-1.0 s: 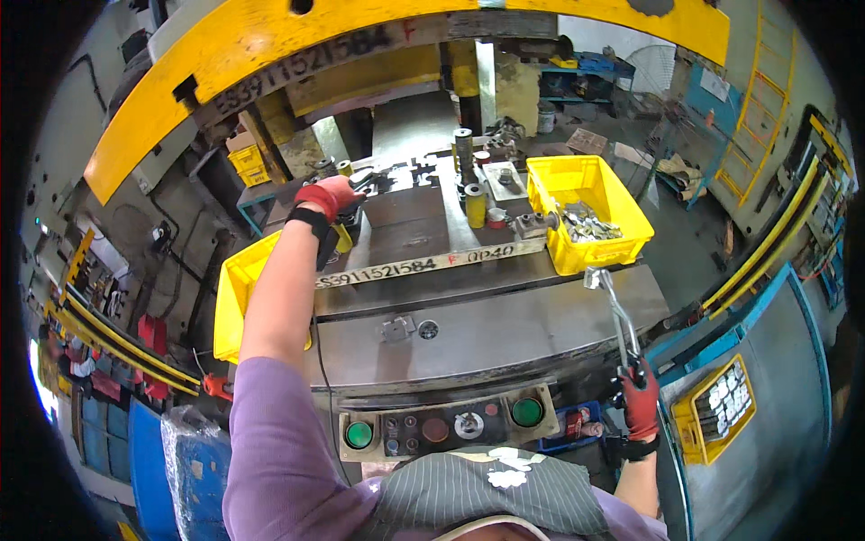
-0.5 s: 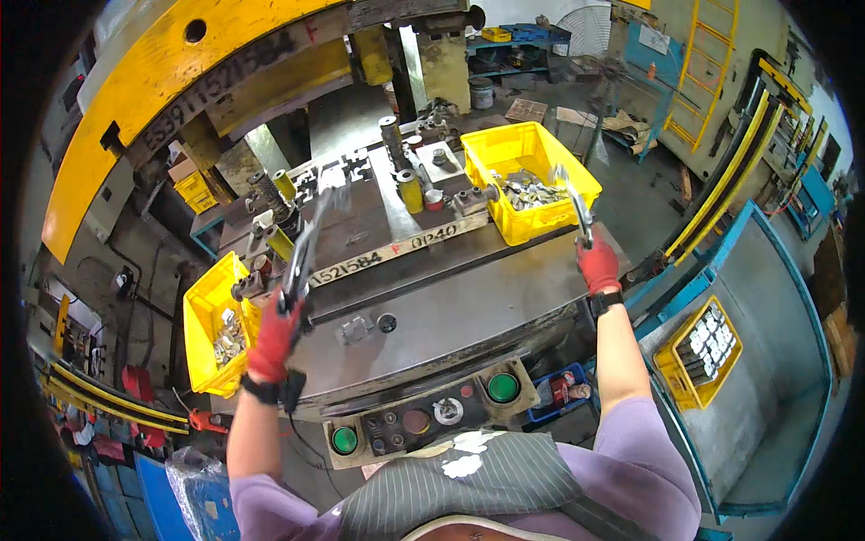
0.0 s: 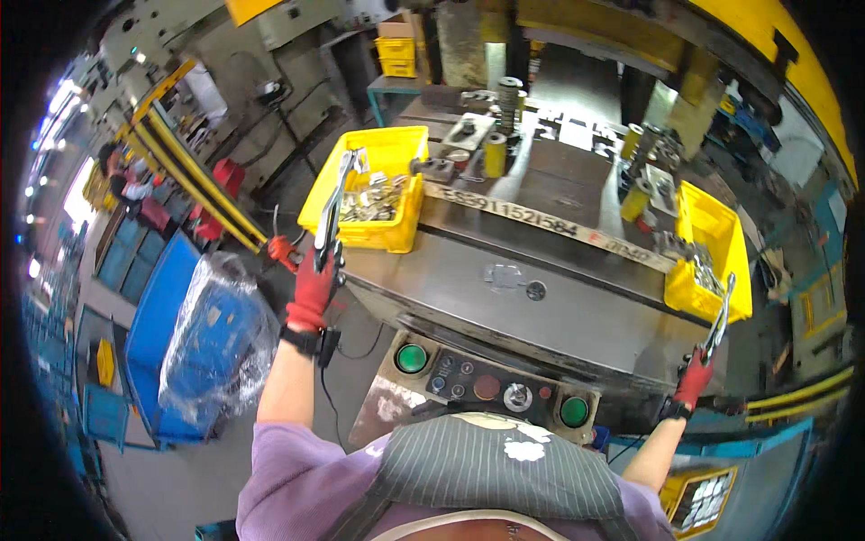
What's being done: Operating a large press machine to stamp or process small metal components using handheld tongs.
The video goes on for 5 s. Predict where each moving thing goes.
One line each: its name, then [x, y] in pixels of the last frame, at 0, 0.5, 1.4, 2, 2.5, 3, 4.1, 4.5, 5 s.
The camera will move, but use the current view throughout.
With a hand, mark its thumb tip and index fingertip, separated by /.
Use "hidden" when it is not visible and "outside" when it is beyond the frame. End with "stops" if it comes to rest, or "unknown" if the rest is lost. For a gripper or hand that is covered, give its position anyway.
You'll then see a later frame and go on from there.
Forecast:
long steel tongs: [333, 214] [397, 216] [440, 250] [439, 250] [371, 302] hidden hidden [295, 313] [444, 265]
long steel tongs: [719, 322] [565, 310] [594, 152] [583, 159] [704, 334] hidden hidden [721, 392] [619, 140]
left hand: [332, 251]/[332, 250] [403, 266]/[399, 257] [446, 291]/[439, 285] [447, 292]/[438, 284] [381, 340]/[370, 324] [401, 350]/[398, 358] [390, 356]/[390, 361] [319, 335]/[323, 335] [427, 312]/[419, 298]
right hand: [698, 348]/[702, 344] [569, 368]/[585, 343] [602, 182]/[614, 175] [588, 168]/[584, 182] [674, 343]/[663, 340] [582, 437]/[576, 422] [580, 427]/[581, 421] [684, 409]/[679, 406] [644, 172]/[647, 160]

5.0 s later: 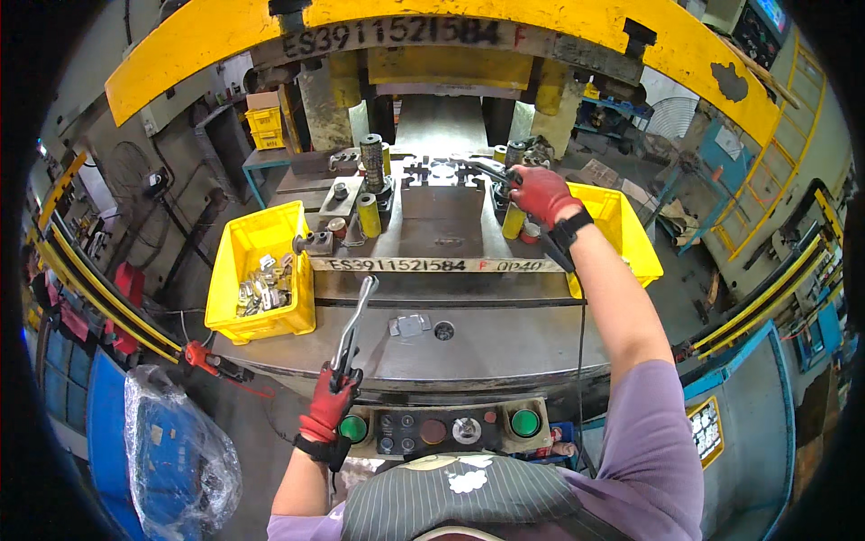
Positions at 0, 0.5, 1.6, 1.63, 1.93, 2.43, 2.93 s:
long steel tongs: [351, 333] [385, 183] [322, 281] [307, 287] [223, 307] [249, 317] [255, 319]
long steel tongs: [487, 169] [535, 199] [641, 296] [639, 293] [641, 270] [644, 271] [645, 279]
small stamped metal bracket: [449, 169] [490, 154] [641, 259] [638, 259] [641, 227] hidden hidden
small stamped metal bracket: [435, 170] [435, 170] [364, 234] [345, 238] [239, 252] [267, 267] [271, 269]
left hand: [351, 381]/[339, 370] [368, 227]/[356, 216] [316, 325]/[312, 321] [305, 332]/[302, 329] [236, 356]/[230, 350] [259, 360]/[258, 352] [261, 365]/[257, 357]
right hand: [517, 192]/[517, 180] [562, 254]/[564, 240] [628, 318]/[631, 313] [627, 321]/[629, 317] [635, 303]/[633, 300] [638, 304]/[641, 297] [641, 311]/[636, 307]

